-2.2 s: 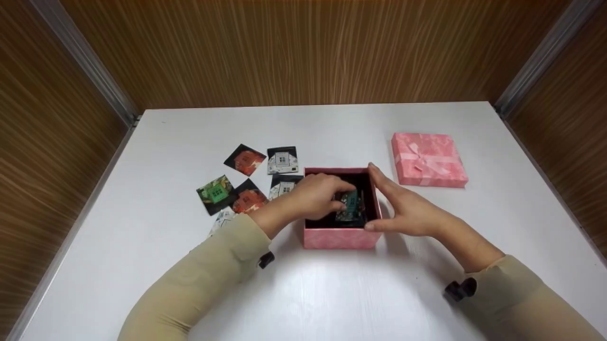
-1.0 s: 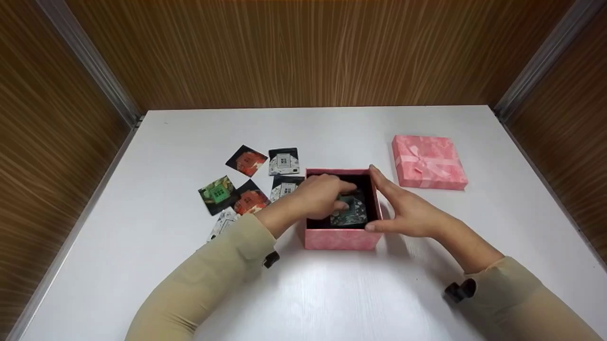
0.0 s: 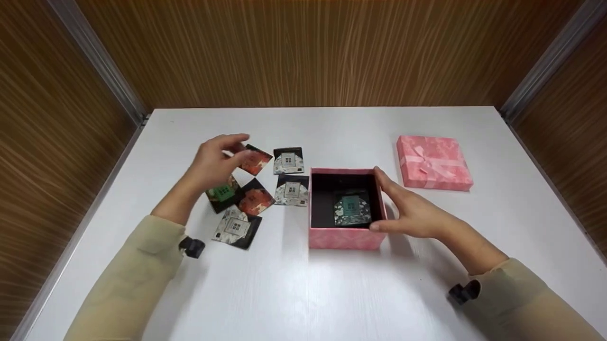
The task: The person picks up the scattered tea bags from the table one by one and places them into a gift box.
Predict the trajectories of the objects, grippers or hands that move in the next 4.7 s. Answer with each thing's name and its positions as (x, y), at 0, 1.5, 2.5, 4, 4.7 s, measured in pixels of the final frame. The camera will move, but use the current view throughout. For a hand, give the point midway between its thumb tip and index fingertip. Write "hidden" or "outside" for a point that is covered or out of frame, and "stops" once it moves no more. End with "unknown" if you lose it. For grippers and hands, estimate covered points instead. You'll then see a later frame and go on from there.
green tea bag: (224, 194) (224, 192) (223, 191) (217, 182) (221, 167)
left hand: (255, 143) (224, 184) (225, 186) (220, 174) (222, 156)

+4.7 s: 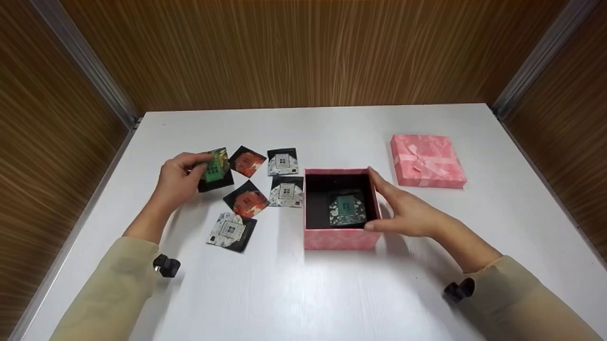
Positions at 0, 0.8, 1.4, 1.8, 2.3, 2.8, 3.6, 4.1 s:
green tea bag: (214, 170) (224, 152) (268, 148) (298, 157) (329, 176) (342, 185) (348, 201) (351, 205)
left hand: (215, 159) (228, 150) (268, 147) (300, 154) (331, 172) (346, 183) (356, 198) (353, 209)

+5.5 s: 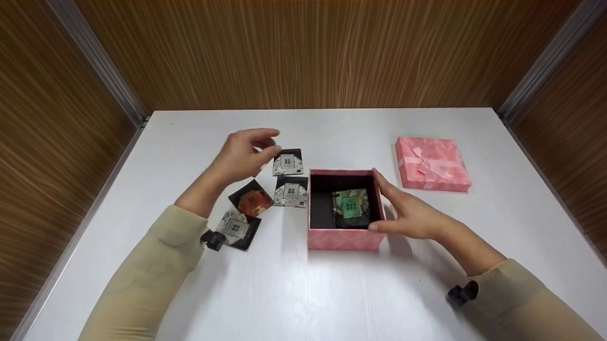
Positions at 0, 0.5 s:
left hand: (286, 139) (250, 146)

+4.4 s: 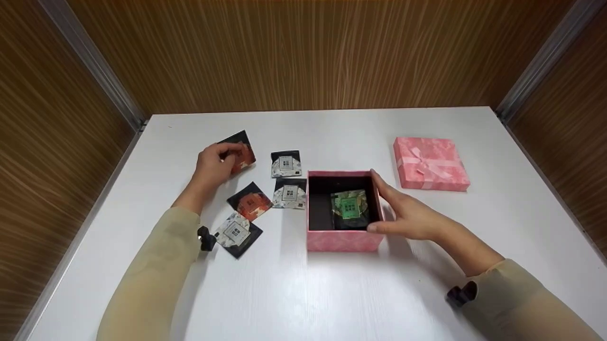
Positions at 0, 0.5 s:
red and black tea bag: (238, 152) (250, 144)
left hand: (243, 150) (255, 138)

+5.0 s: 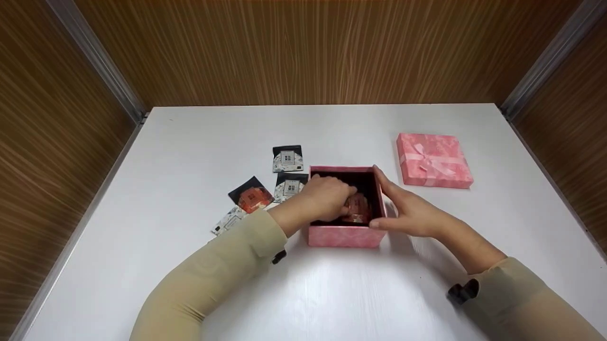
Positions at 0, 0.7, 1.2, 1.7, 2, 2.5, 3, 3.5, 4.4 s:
red and black tea bag: (251, 195) (251, 195) (251, 195) (251, 195) (251, 195) (251, 195) (252, 198) (254, 194) (249, 182)
left hand: (355, 204) (358, 200) (352, 170) (290, 148) (264, 169) (251, 185) (255, 190) (254, 190) (254, 170)

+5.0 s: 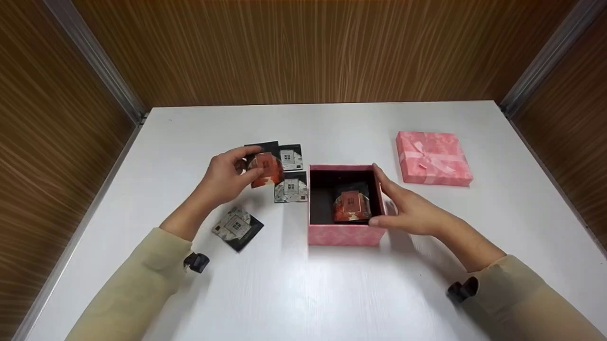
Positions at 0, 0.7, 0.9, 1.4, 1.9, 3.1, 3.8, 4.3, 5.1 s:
red and black tea bag: (265, 165) (306, 158) (317, 160) (333, 173) (342, 187) (355, 204) (341, 207) stops
left hand: (267, 158) (310, 152) (321, 154) (341, 170) (348, 182) (353, 203) (349, 170) (282, 166) (251, 212)

